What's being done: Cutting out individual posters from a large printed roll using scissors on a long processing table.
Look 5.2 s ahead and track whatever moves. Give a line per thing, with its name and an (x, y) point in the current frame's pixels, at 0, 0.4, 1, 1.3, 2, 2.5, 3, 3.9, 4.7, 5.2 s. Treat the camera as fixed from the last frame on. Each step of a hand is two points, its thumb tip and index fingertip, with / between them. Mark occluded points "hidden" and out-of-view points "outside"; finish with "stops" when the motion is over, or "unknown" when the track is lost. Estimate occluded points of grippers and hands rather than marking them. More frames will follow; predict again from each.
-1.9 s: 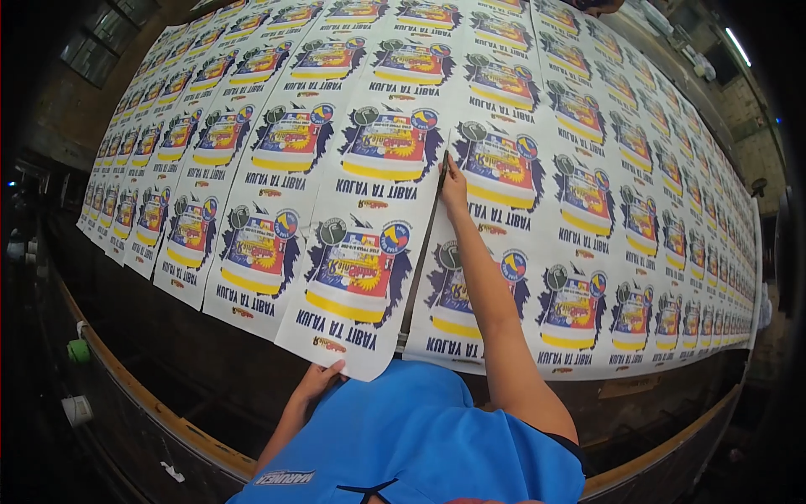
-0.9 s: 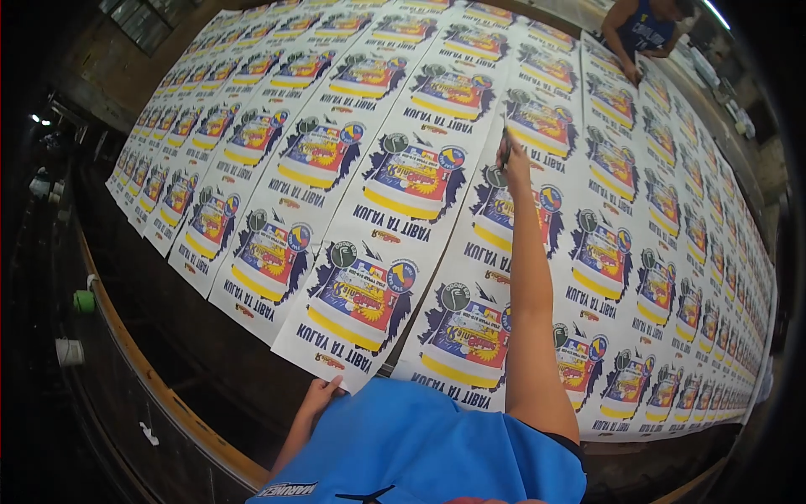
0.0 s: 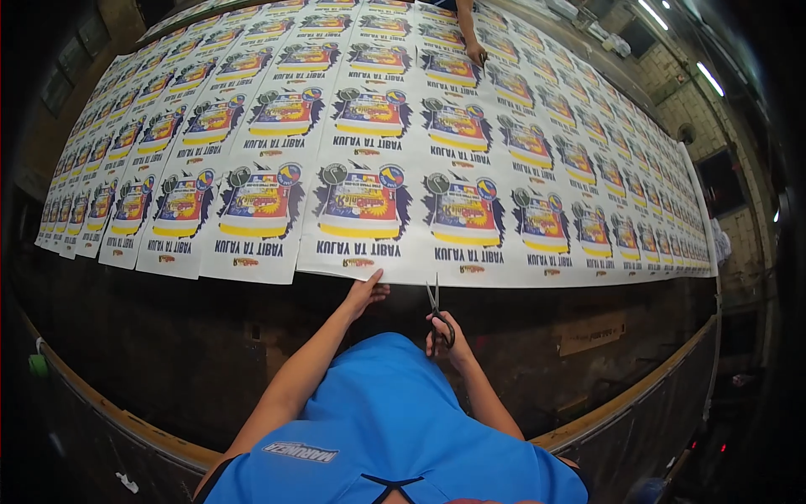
scissors: (436, 312) (422, 299) (423, 231) (426, 179) (424, 94) (419, 72) (455, 143) (532, 318) (517, 260) (518, 245)
left hand: (379, 272)/(384, 278) (384, 273)/(384, 282) (381, 283)/(381, 290) (378, 286)/(379, 294) (375, 298)/(375, 304) (378, 311)/(378, 316) (381, 306)/(381, 310) (496, 272)/(494, 277) (499, 275)/(494, 278) (490, 275)/(482, 275)
right hand: (434, 318)/(431, 318) (416, 299)/(418, 299) (414, 225)/(420, 216) (412, 177)/(422, 168) (417, 87)/(425, 86) (412, 67)/(418, 67) (451, 138)/(450, 131) (531, 321)/(523, 316) (514, 254)/(511, 247) (516, 243)/(512, 240)

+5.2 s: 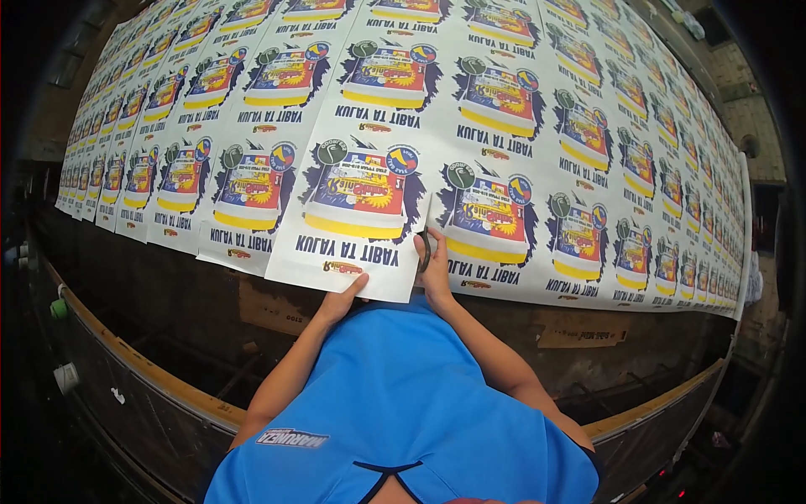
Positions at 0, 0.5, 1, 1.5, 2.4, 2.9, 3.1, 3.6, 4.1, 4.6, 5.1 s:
scissors: (424, 242) (439, 169) (447, 86) (458, 32) (548, 200) (530, 343) (524, 335) (527, 302) (538, 217) (540, 126) (536, 70)
left hand: (364, 277)/(365, 272) (360, 283)/(359, 280) (353, 293)/(348, 280) (357, 300)/(351, 296) (373, 283)/(375, 281) (485, 283)/(483, 274) (490, 287)/(485, 280) (487, 299)/(482, 290) (482, 307)/(478, 301) (466, 316)/(459, 305) unknown
right hand: (415, 241)/(424, 231) (426, 164)/(440, 156) (440, 79)/(452, 77) (446, 27)/(457, 26) (543, 198)/(546, 190) (527, 345)/(524, 340) (521, 340)/(516, 331) (525, 298)/(528, 281) (535, 213)/(540, 198) (534, 123)/(538, 114) (529, 64)/(535, 61)

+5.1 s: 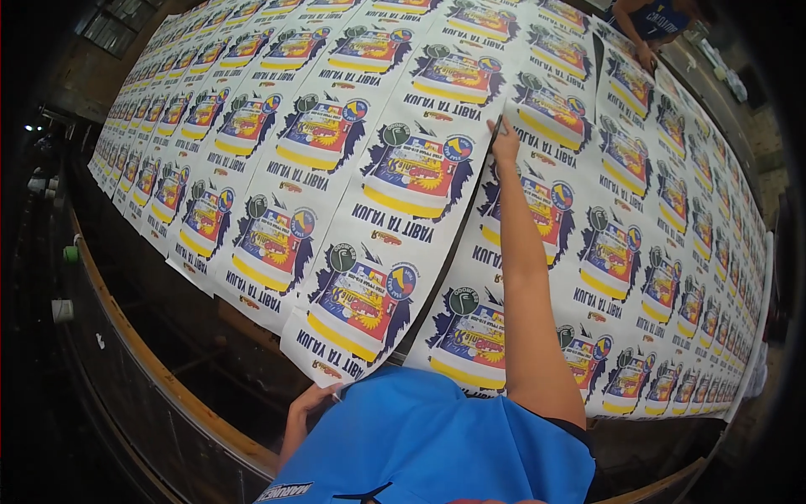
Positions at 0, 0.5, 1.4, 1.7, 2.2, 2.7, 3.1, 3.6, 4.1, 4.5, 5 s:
scissors: (496, 130) (515, 118) (481, 438) (479, 452) (483, 437) (497, 414) (505, 400) (522, 370) (561, 279) (574, 205) (589, 157)
right hand: (484, 123)/(499, 119) (509, 112)/(516, 104) (473, 445)/(484, 427) (480, 454)/(477, 444) (479, 439)/(488, 423) (495, 413)/(503, 398) (500, 402)/(507, 389) (517, 366)/(527, 357) (556, 277)/(562, 270) (567, 202)/(575, 201) (585, 149)/(591, 151)

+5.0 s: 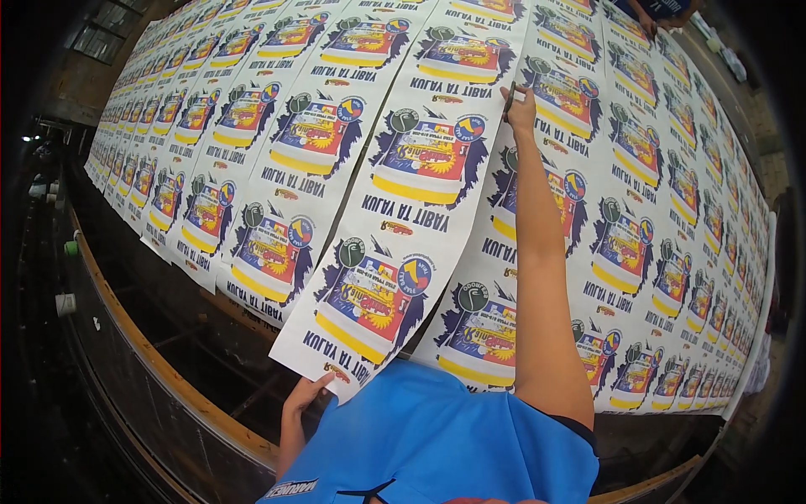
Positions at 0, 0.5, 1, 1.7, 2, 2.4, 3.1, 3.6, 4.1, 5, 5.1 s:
scissors: (510, 98) (526, 195) (534, 392) (489, 448) (489, 446) (521, 405) (585, 284) (595, 198) (594, 152) (605, 408) (586, 430)
printed poster strip: (539, 202) (539, 202) (539, 202) (539, 222) (538, 223) (531, 227) (554, 237) (569, 227) (556, 224) (543, 219) (543, 219)
left hand: (332, 375)/(332, 367) (343, 361)/(346, 362) (408, 378)/(410, 366) (487, 413)/(481, 416) (484, 415)/(479, 418) (482, 419)/(477, 420) (471, 436)/(468, 433) (450, 444)/(448, 436) (454, 441)/(453, 444) (498, 405)/(500, 394) (513, 398)/(515, 387)
right hand: (500, 90)/(513, 92) (520, 186)/(531, 183) (530, 391)/(539, 378) (483, 452)/(492, 440) (485, 446)/(495, 435) (517, 404)/(528, 393) (578, 279)/(586, 274) (581, 191)/(591, 190) (591, 149)/(600, 152) (603, 408)/(609, 399) (584, 434)/(590, 422)

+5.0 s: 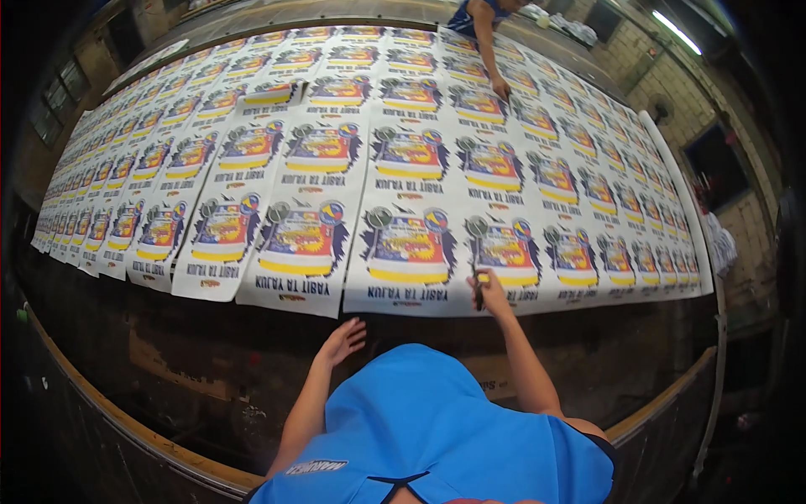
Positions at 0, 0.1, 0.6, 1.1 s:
scissors: (477, 283) (474, 317) (472, 342) (468, 322)
left hand: (353, 321)/(360, 320) (367, 312)/(374, 310) (440, 304)/(438, 307) (438, 312)/(435, 314)
right hand: (470, 281)/(477, 275) (468, 318)/(474, 311) (469, 341)/(469, 342) (463, 315)/(470, 316)

